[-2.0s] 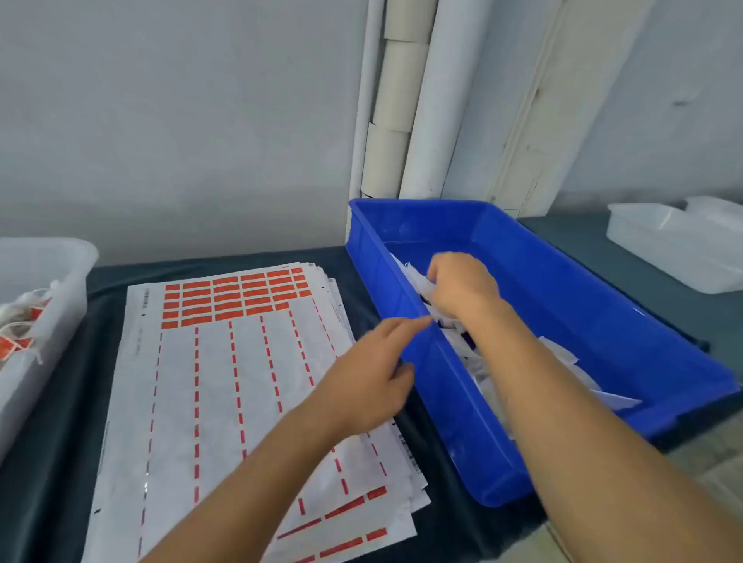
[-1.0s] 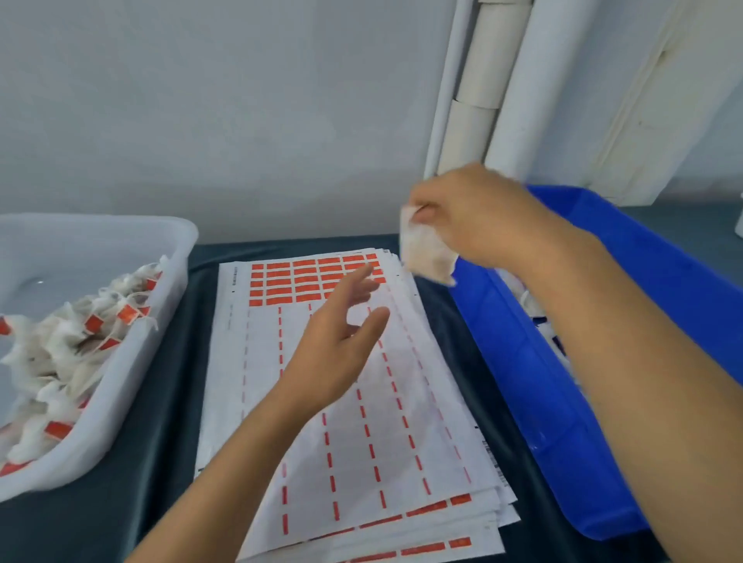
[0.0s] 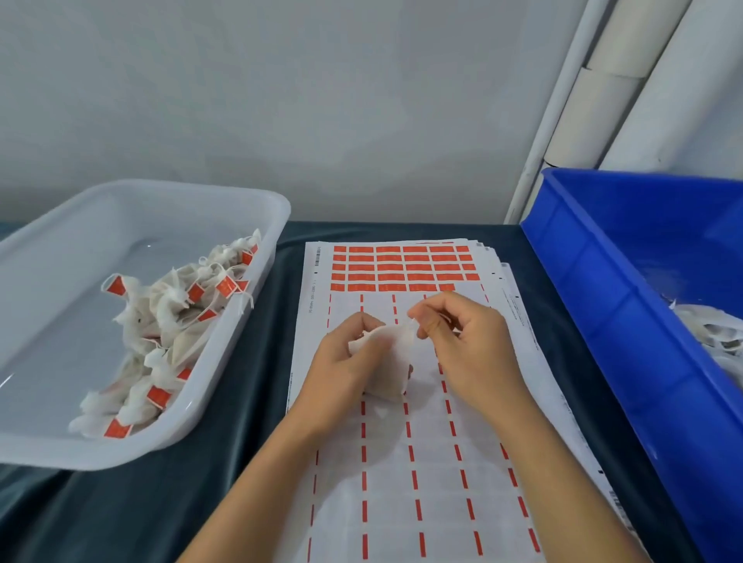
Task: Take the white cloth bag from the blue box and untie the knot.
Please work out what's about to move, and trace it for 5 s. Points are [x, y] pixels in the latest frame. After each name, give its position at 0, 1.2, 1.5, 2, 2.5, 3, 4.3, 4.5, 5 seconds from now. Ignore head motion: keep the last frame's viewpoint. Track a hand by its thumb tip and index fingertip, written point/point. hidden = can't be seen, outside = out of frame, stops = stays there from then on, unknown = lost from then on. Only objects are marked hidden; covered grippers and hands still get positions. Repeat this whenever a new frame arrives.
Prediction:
white cloth bag: [388, 358] [383, 351] [372, 344] [403, 357] [399, 366] [407, 361] [400, 363] stops
left hand: [389, 327]/[396, 341] [396, 328]/[399, 341] [364, 306]/[380, 314] [423, 348]/[435, 369] [418, 358]/[427, 365] [416, 353]/[422, 367] [409, 345]/[417, 353] [407, 345]/[416, 358] [400, 341]/[418, 354]
right hand: [417, 306]/[409, 314] [446, 294]/[436, 305] [409, 340]/[410, 350] [409, 318]/[404, 328] [407, 336]/[400, 341] [418, 329]/[407, 334] [413, 335]/[414, 330] [417, 333]/[419, 333] [415, 353]/[416, 341]

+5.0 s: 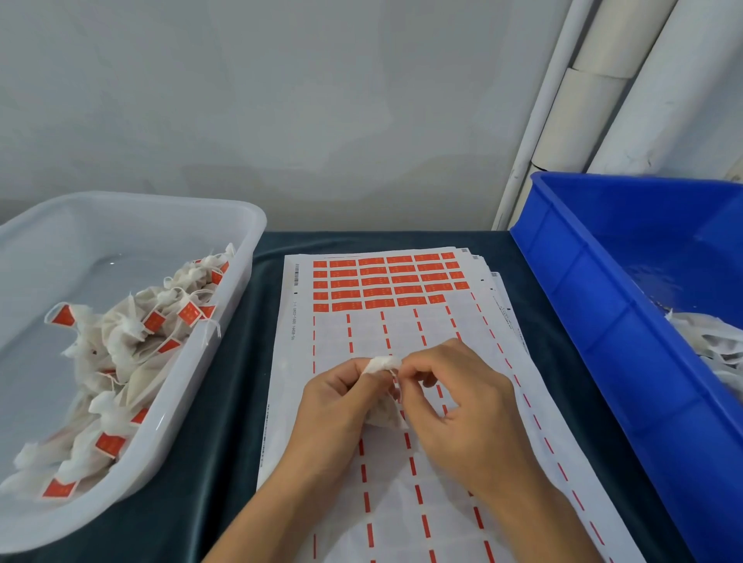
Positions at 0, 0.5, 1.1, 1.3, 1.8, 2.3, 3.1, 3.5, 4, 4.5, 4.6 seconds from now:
white cloth bag: [383, 392] [380, 382] [382, 384] [379, 384] [389, 380] [375, 390] [363, 388] [370, 396] [385, 414] [390, 410] [383, 410]
left hand: [385, 367]/[405, 381] [392, 371]/[408, 381] [399, 378]/[410, 391] [400, 378]/[404, 392] [399, 373]/[410, 374] [419, 384]/[410, 375] [390, 378]/[399, 382] [406, 377]/[417, 392] [419, 393]/[433, 409] [388, 367]/[403, 382] [381, 363]/[399, 375]
right hand: [400, 383]/[402, 370] [400, 383]/[398, 370] [404, 383]/[410, 387] [406, 390]/[411, 389] [424, 362]/[418, 379] [427, 373]/[420, 383] [395, 390]/[387, 358] [424, 360]/[415, 373] [452, 346]/[444, 370] [454, 300]/[445, 313] [454, 291]/[450, 305]

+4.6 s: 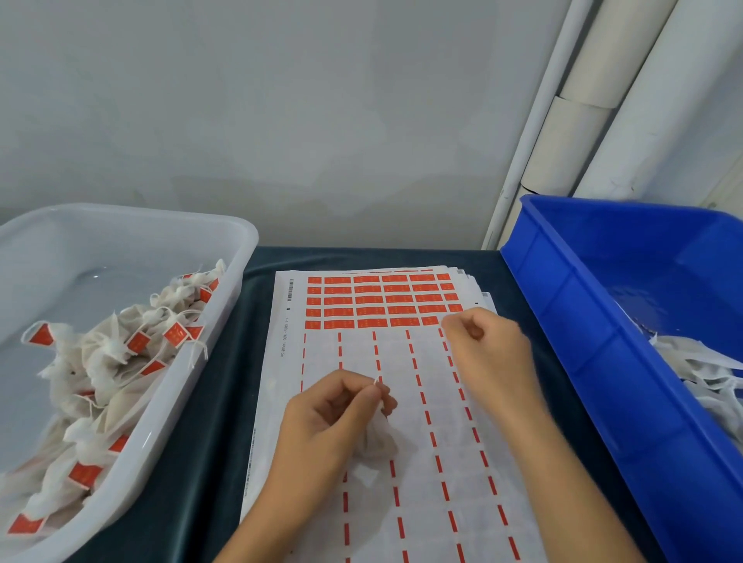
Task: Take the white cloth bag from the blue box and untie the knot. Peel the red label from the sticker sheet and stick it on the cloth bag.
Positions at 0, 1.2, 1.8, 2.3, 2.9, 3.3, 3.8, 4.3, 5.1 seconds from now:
white cloth bag: [374, 436] [360, 428] [371, 436] stops
red label: [413, 322] [413, 322] [413, 322] [413, 322] [413, 326] [408, 328] [405, 323] [405, 320] [442, 306]
left hand: [372, 388]/[390, 401] [395, 392]/[403, 401] [375, 386]/[386, 400] [379, 387]/[390, 400] [382, 390]/[394, 404] [384, 391]/[398, 402] [385, 388]/[399, 398] [384, 388]/[396, 393] [377, 386]/[390, 393]
right hand: [445, 314]/[442, 327] [404, 306]/[434, 313] [410, 313]/[432, 326] [416, 313]/[436, 318] [418, 322]/[434, 312] [397, 319]/[422, 323] [400, 311]/[415, 326] [402, 313]/[417, 326] [455, 293]/[450, 304]

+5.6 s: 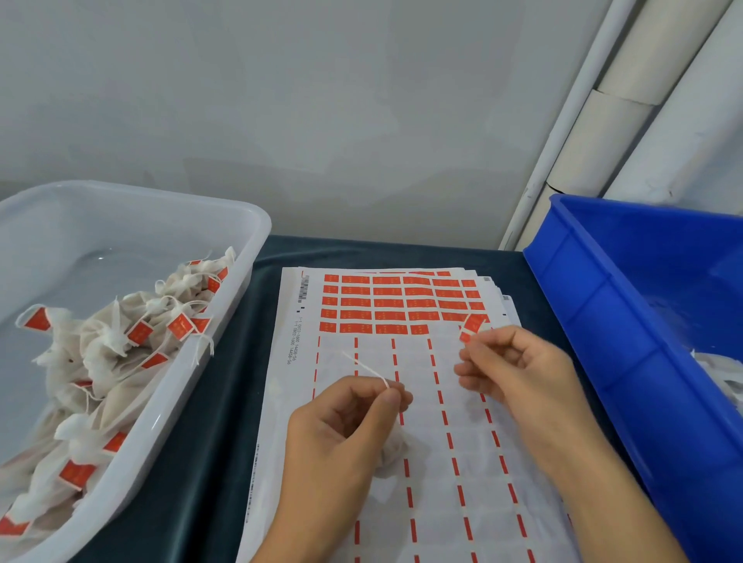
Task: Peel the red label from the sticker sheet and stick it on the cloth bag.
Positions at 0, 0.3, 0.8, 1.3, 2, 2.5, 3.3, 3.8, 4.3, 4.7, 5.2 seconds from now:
white cloth bag: [391, 448] [394, 456] [378, 444] [382, 446] [390, 463] [387, 464] [382, 459] [374, 443] [366, 437] [374, 450] [372, 446]
red label: [472, 327] [457, 359] [420, 376] [426, 379] [447, 374] [460, 376] [421, 401] [416, 397] [412, 403] stops
left hand: [392, 387]/[411, 388] [401, 398]/[418, 406] [420, 416]/[437, 412] [424, 418]/[442, 415] [410, 405]/[419, 414] [399, 394]/[414, 406] [405, 405]/[422, 412] [404, 406]/[422, 414] [405, 400]/[413, 425] [408, 401]/[413, 430] [409, 402]/[417, 424]
right hand: [468, 345]/[468, 341] [454, 382]/[445, 371] [409, 413]/[408, 404] [417, 408]/[414, 410] [459, 377]/[444, 393] [458, 380]/[483, 404] [429, 400]/[422, 386] [420, 401]/[419, 394] [444, 395]/[429, 367] [438, 394]/[408, 389] [430, 403]/[416, 410]

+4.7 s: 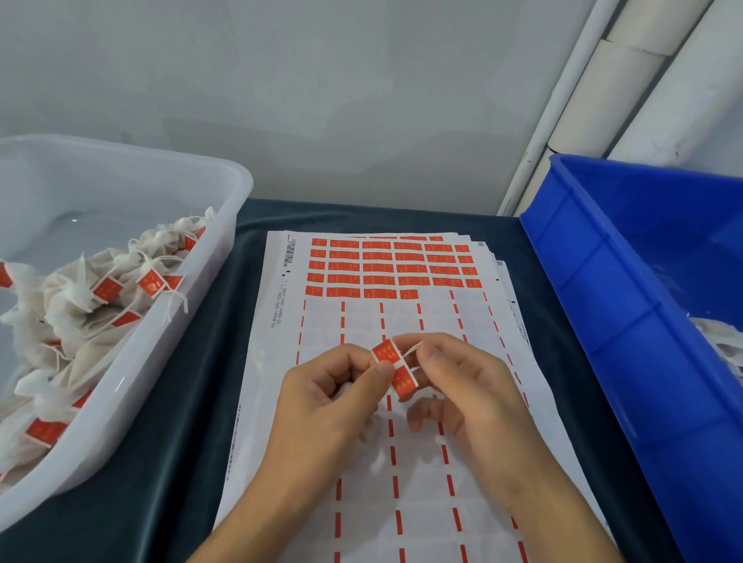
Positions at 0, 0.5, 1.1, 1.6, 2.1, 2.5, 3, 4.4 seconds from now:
white cloth bag: [355, 409] [354, 404] [350, 393] [349, 391] [344, 396] [341, 395] [343, 391] [338, 389]
left hand: [392, 360]/[396, 388] [392, 359]/[400, 382] [394, 363]/[400, 386] [393, 364]/[389, 364] [406, 373]/[403, 352] [401, 373]/[398, 355] [396, 366]/[398, 364] [380, 369]/[392, 376]
right hand: [422, 352]/[392, 348] [414, 361]/[400, 368] [402, 361]/[392, 363] [408, 356]/[398, 369] [417, 351]/[400, 365] [419, 353]/[407, 354] [421, 349]/[407, 343] [396, 379]/[385, 358]

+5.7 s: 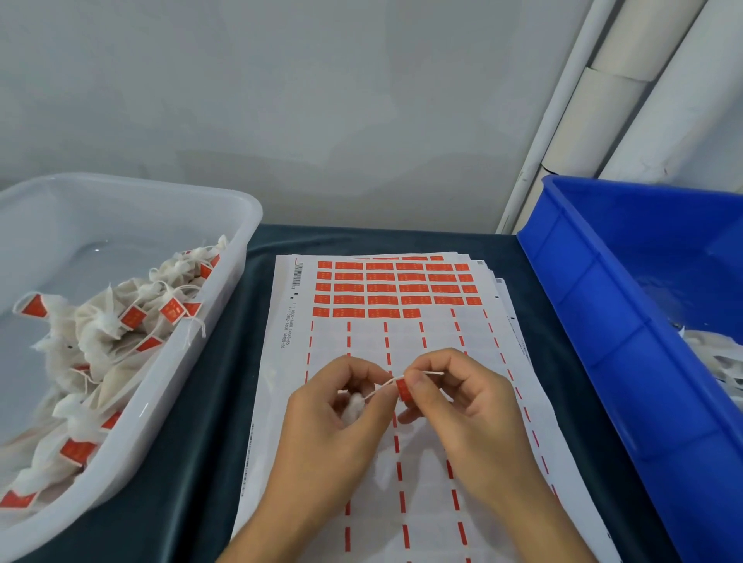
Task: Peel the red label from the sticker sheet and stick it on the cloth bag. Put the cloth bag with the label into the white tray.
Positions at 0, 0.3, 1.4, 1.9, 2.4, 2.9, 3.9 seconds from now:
white cloth bag: [353, 406] [353, 402] [156, 268] [155, 271] [165, 276] stops
white cloth bag: hidden hidden hidden hidden hidden [700, 319] [654, 257]
left hand: [389, 386]/[392, 387] [384, 385]/[380, 383] [173, 253]/[175, 241] [165, 263]/[175, 249] [462, 318]/[462, 286] [522, 416]/[532, 396] [518, 410]/[531, 384]
right hand: [409, 378]/[403, 382] [412, 366]/[409, 365] [65, 435]/[43, 379] [152, 419]/[128, 375] [522, 251]/[497, 251] [565, 310]/[556, 329] [680, 221]/[681, 249]

